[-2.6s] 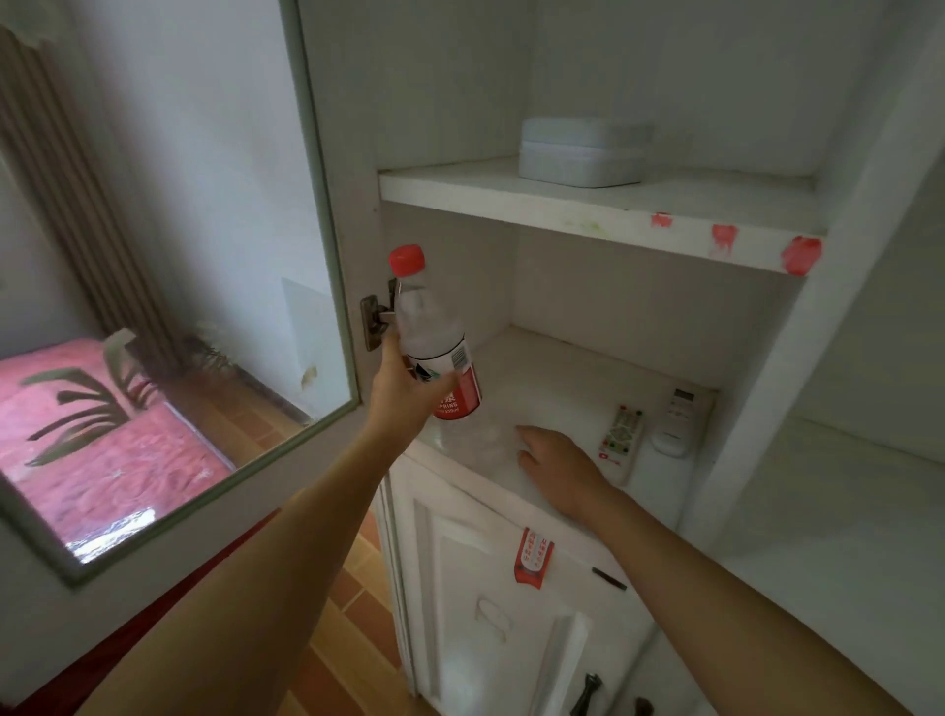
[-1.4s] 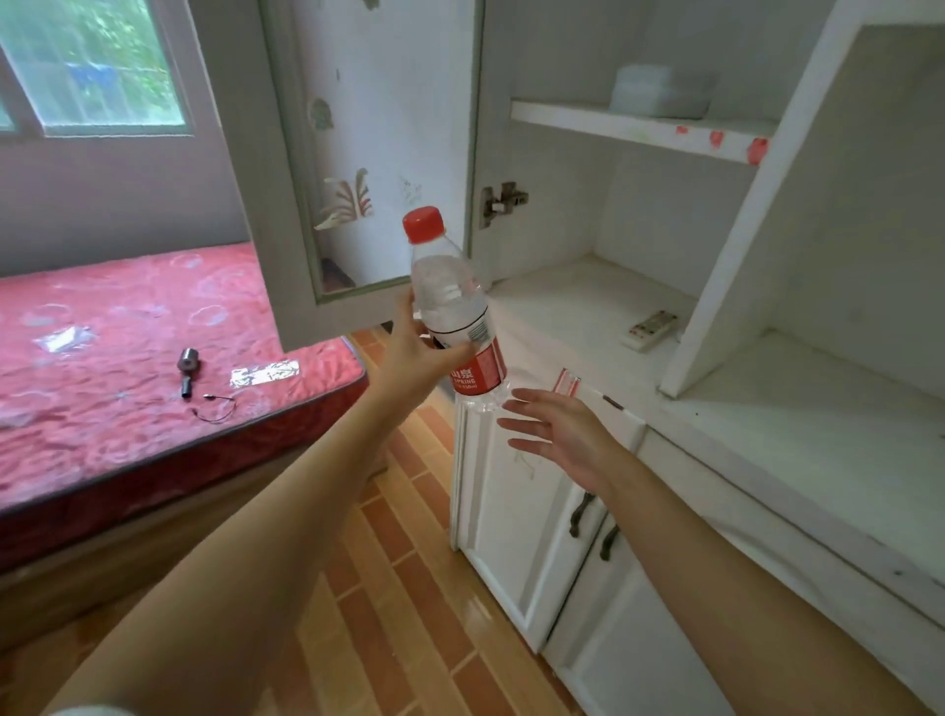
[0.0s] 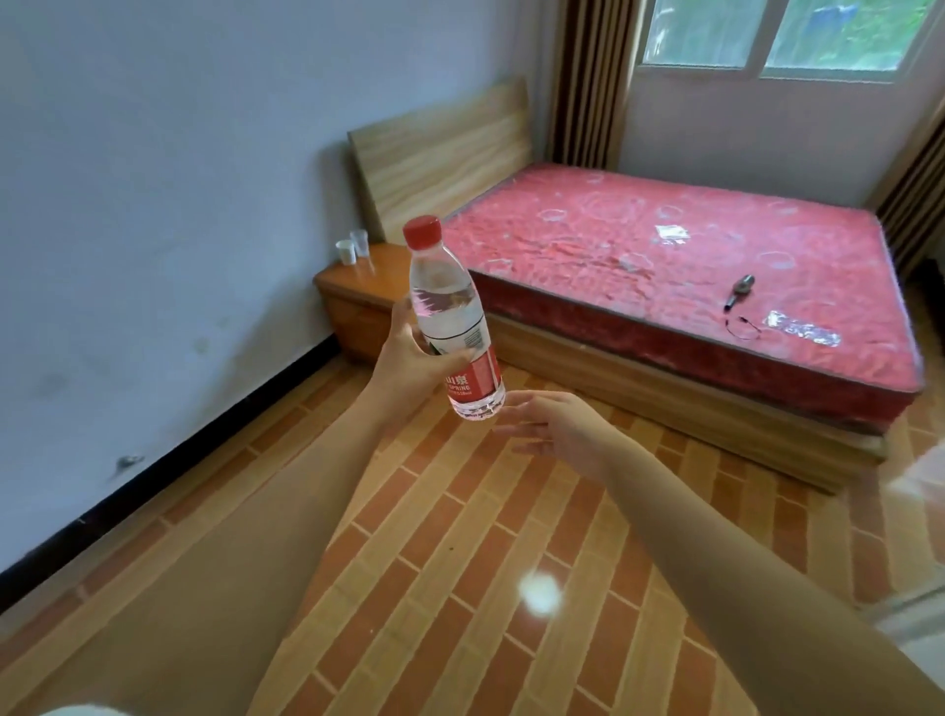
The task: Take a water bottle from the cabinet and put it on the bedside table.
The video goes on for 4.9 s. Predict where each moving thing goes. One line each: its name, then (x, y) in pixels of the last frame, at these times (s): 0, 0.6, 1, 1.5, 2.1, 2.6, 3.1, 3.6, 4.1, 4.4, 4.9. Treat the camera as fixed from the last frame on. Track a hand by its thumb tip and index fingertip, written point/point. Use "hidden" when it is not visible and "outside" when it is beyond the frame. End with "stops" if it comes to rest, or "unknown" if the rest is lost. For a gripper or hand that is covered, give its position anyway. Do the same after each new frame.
clear water bottle with red cap: (453, 320) (426, 309) (426, 267) (419, 215) (422, 170) (400, 161) (381, 162) (361, 177) (351, 206) (343, 231) (331, 258)
left hand: (478, 355)/(437, 298) (457, 326)/(407, 286) (443, 273)/(409, 241) (429, 213)/(405, 192) (434, 159)/(411, 148) (409, 151)/(391, 142) (393, 147)/(375, 143) (376, 161)/(360, 155) (368, 186)/(348, 182) (361, 210)/(339, 211) (346, 241)/(323, 239)
right hand: (519, 413)/(498, 402) (495, 374)/(475, 372) (470, 316)/(458, 312) (448, 252)/(442, 249) (452, 188)/(448, 193) (423, 172)/(421, 177) (406, 172)/(401, 174) (394, 174)/(388, 177) (380, 199)/(375, 205) (371, 225)/(366, 230) (352, 252)/(349, 252)

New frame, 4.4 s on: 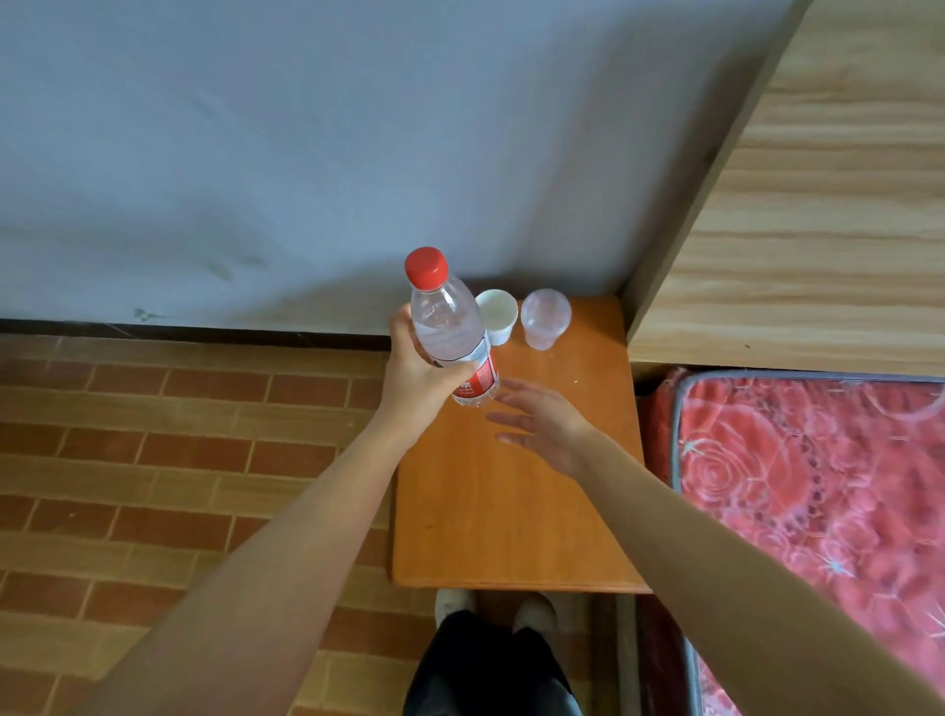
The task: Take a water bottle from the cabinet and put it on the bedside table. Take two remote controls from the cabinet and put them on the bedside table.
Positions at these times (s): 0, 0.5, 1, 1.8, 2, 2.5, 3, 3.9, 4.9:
clear water bottle with red cap: (452, 329) (429, 323) (435, 309) (444, 297) (442, 295) (446, 305) (446, 305) hidden hidden
left hand: (484, 365)/(433, 311) (444, 348)/(403, 305) (444, 331)/(410, 289) (456, 315)/(421, 277) (455, 317)/(424, 279) (351, 376)/(334, 341) outside unknown
right hand: (497, 400)/(493, 381) (449, 370)/(452, 357) (451, 365)/(454, 345) (453, 422)/(461, 381) (455, 422)/(461, 382) (456, 385)/(445, 341) outside unknown

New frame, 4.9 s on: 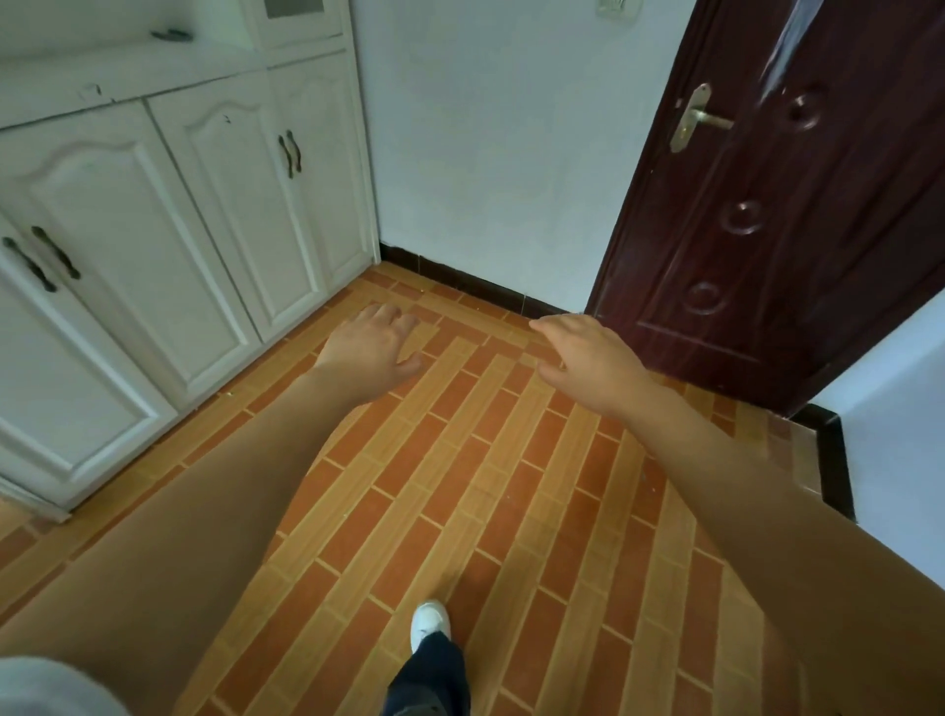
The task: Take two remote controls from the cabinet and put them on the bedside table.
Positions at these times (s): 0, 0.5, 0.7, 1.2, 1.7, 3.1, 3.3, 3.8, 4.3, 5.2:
left hand: (425, 348)/(416, 309) (382, 228)/(374, 210) (367, 201)/(357, 187) (307, 148)/(287, 138) (169, 159)/(140, 151) outside outside outside outside outside
right hand: (537, 356)/(530, 315) (465, 220)/(459, 199) (443, 195)/(436, 178) (386, 139)/(371, 125) (251, 136)/(227, 124) outside outside outside outside outside

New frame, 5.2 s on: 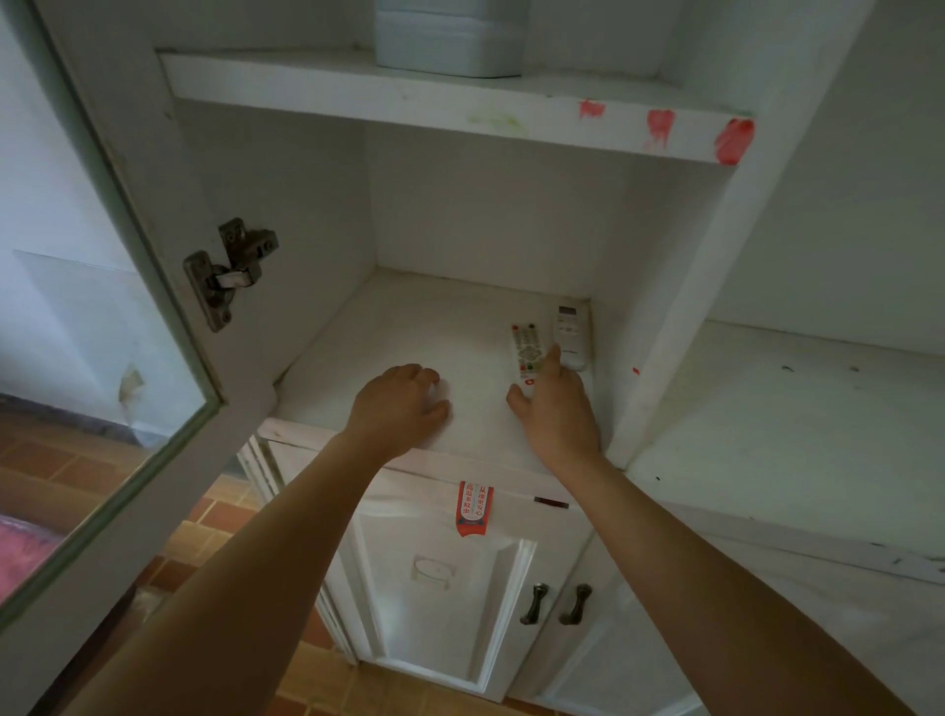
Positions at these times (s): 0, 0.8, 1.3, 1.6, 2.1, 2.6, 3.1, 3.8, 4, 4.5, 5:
white TV remote with colored buttons: (529, 359) (560, 385) (630, 429) (631, 430) (631, 433) (626, 432) (621, 431) (618, 544) (571, 657) hidden hidden
white air conditioner remote with screen: (571, 335) (571, 335) (571, 335) (571, 335) (570, 330) (560, 332) (518, 333) (416, 498) (319, 691) hidden hidden
left hand: (450, 393)/(439, 368) (468, 388)/(456, 368) (580, 379)/(581, 338) (576, 383)/(582, 363) (577, 377)/(581, 362) (557, 372)/(567, 354) (514, 359)/(521, 341) (441, 581)/(431, 533) outside unknown
right hand: (515, 382)/(558, 338) (554, 417)/(594, 345) (639, 473)/(683, 379) (643, 474)/(686, 379) (642, 478)/(687, 381) (637, 474)/(686, 382) (628, 476)/(669, 386) (673, 637)/(662, 510) outside/(603, 624) unknown

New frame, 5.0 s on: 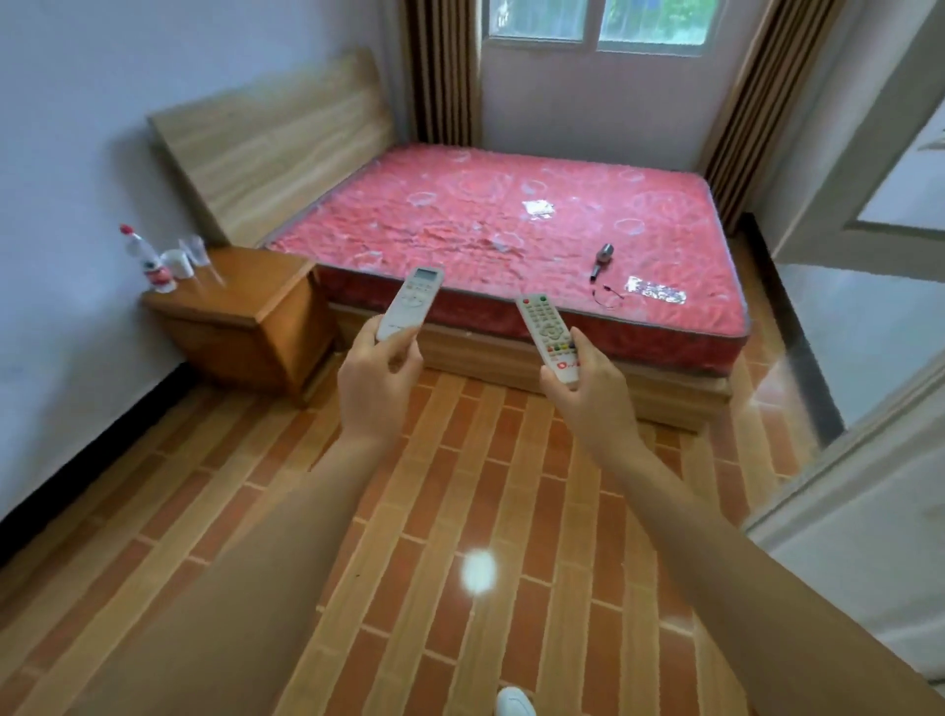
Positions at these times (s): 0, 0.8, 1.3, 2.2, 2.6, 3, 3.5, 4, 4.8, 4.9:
white TV remote with colored buttons: (551, 338) (388, 266) (307, 213) (274, 148) (247, 150) (229, 154) (236, 185) (246, 235) (242, 254) (241, 253)
white air conditioner remote with screen: (411, 307) (264, 286) (210, 227) (208, 166) (192, 170) (180, 173) (199, 210) (224, 259) (226, 280) (226, 281)
left hand: (413, 342)/(416, 325) (279, 311)/(265, 297) (221, 245)/(213, 234) (217, 174)/(208, 168) (201, 175)/(192, 170) (189, 175)/(181, 171) (210, 206)/(201, 204) (238, 255)/(231, 255) (247, 276)/(233, 276) (248, 276)/(235, 277)
right hand: (545, 362)/(574, 319) (391, 283)/(401, 245) (308, 225)/(321, 199) (276, 156)/(281, 142) (249, 155)/(252, 146) (233, 160)/(234, 151) (241, 187)/(239, 182) (250, 236)/(248, 234) (250, 263)/(245, 252) (248, 261)/(244, 251)

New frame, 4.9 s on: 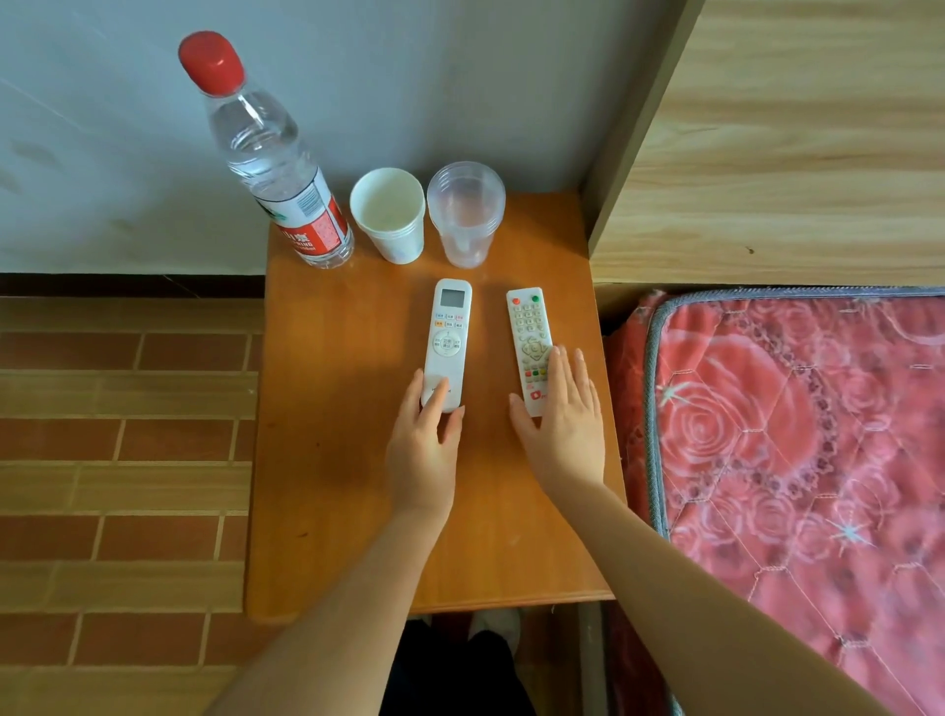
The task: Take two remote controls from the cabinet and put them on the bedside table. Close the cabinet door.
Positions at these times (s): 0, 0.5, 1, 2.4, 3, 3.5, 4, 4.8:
white TV remote with colored buttons: (533, 350) (525, 346) (489, 345) (489, 345) hidden hidden hidden hidden
white air conditioner remote with screen: (446, 344) (446, 344) (416, 354) (416, 354) (416, 354) hidden hidden hidden
left hand: (462, 420)/(444, 385) (455, 420)/(444, 372) (428, 424)/(410, 377) unknown
right hand: (514, 389)/(557, 340) (515, 404)/(541, 349) (482, 395)/(509, 338) unknown

